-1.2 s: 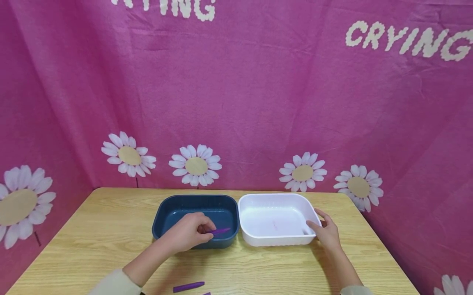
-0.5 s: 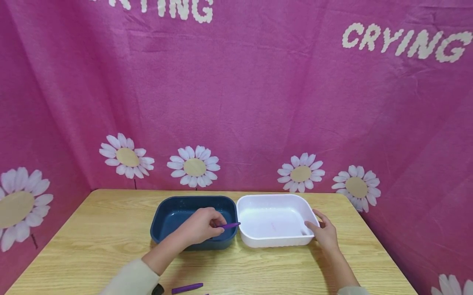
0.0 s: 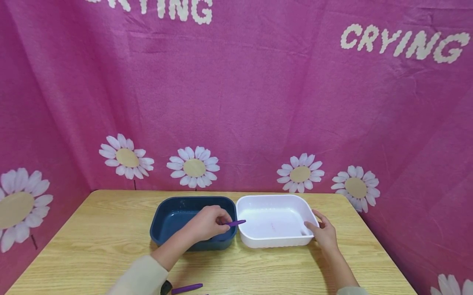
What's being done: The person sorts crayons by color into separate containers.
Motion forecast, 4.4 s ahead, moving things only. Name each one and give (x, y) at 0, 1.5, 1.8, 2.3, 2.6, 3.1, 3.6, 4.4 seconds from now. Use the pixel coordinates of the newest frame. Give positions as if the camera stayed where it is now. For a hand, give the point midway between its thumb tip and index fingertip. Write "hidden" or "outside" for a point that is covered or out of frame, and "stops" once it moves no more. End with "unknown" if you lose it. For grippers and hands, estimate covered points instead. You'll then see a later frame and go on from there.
purple crayon: (234, 223) (257, 214) (261, 215) (269, 218) (273, 220) (269, 232) stops
left hand: (233, 223) (255, 215) (258, 216) (265, 218) (269, 220) (272, 220) (270, 218) (258, 216)

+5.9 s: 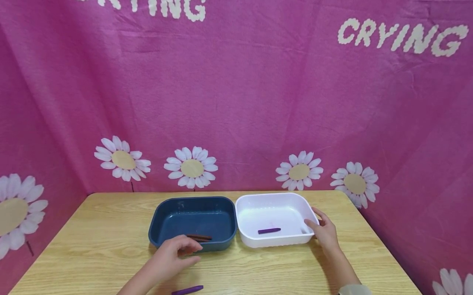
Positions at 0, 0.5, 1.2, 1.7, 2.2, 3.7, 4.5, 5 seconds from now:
purple crayon: (188, 290) (188, 290) (191, 289) (191, 289) (193, 279) (220, 232) (232, 220) (239, 216)
left hand: (208, 250) (195, 274) (197, 287) (194, 287) (196, 277) (223, 230) (233, 220) (239, 216)

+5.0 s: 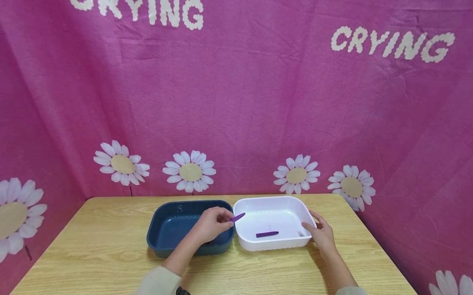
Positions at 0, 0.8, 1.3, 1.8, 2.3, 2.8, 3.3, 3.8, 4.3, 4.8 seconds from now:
purple crayon: (236, 218) (250, 215) (256, 216) (265, 220) (261, 226) stops
left hand: (237, 218) (249, 216) (256, 216) (262, 220) (265, 217) (264, 216) (257, 214) (248, 219) (238, 225) (225, 239)

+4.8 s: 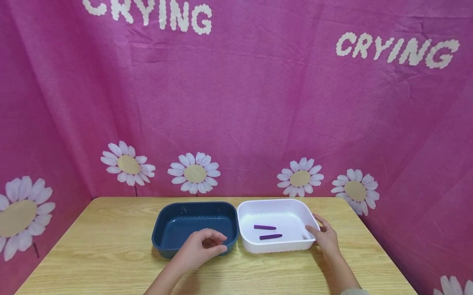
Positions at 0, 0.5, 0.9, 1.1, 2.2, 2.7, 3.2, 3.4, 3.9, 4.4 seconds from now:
purple crayon: hidden hidden hidden hidden hidden hidden hidden (212, 289) (224, 269) (236, 247)
left hand: (230, 240) (218, 255) (209, 272) (205, 279) unknown

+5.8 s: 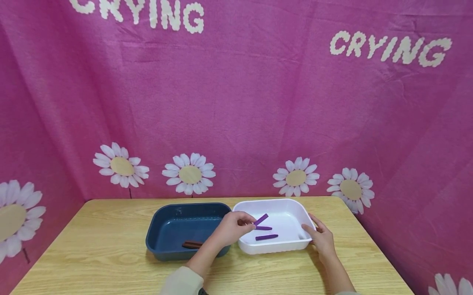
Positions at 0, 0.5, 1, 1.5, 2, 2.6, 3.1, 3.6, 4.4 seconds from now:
purple crayon: (260, 220) (263, 219) (267, 218) (259, 235) stops
left hand: (258, 222) (261, 220) (264, 220) (263, 219) (261, 217) (258, 217) (253, 223) (242, 235) (216, 254)

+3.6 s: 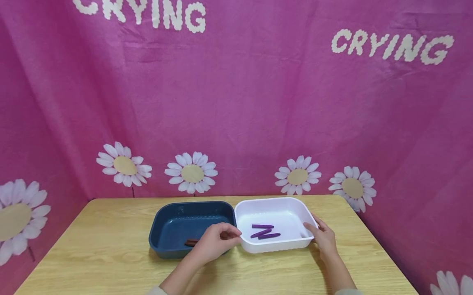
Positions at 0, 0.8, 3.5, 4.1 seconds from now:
left hand: (245, 234) (218, 252) unknown

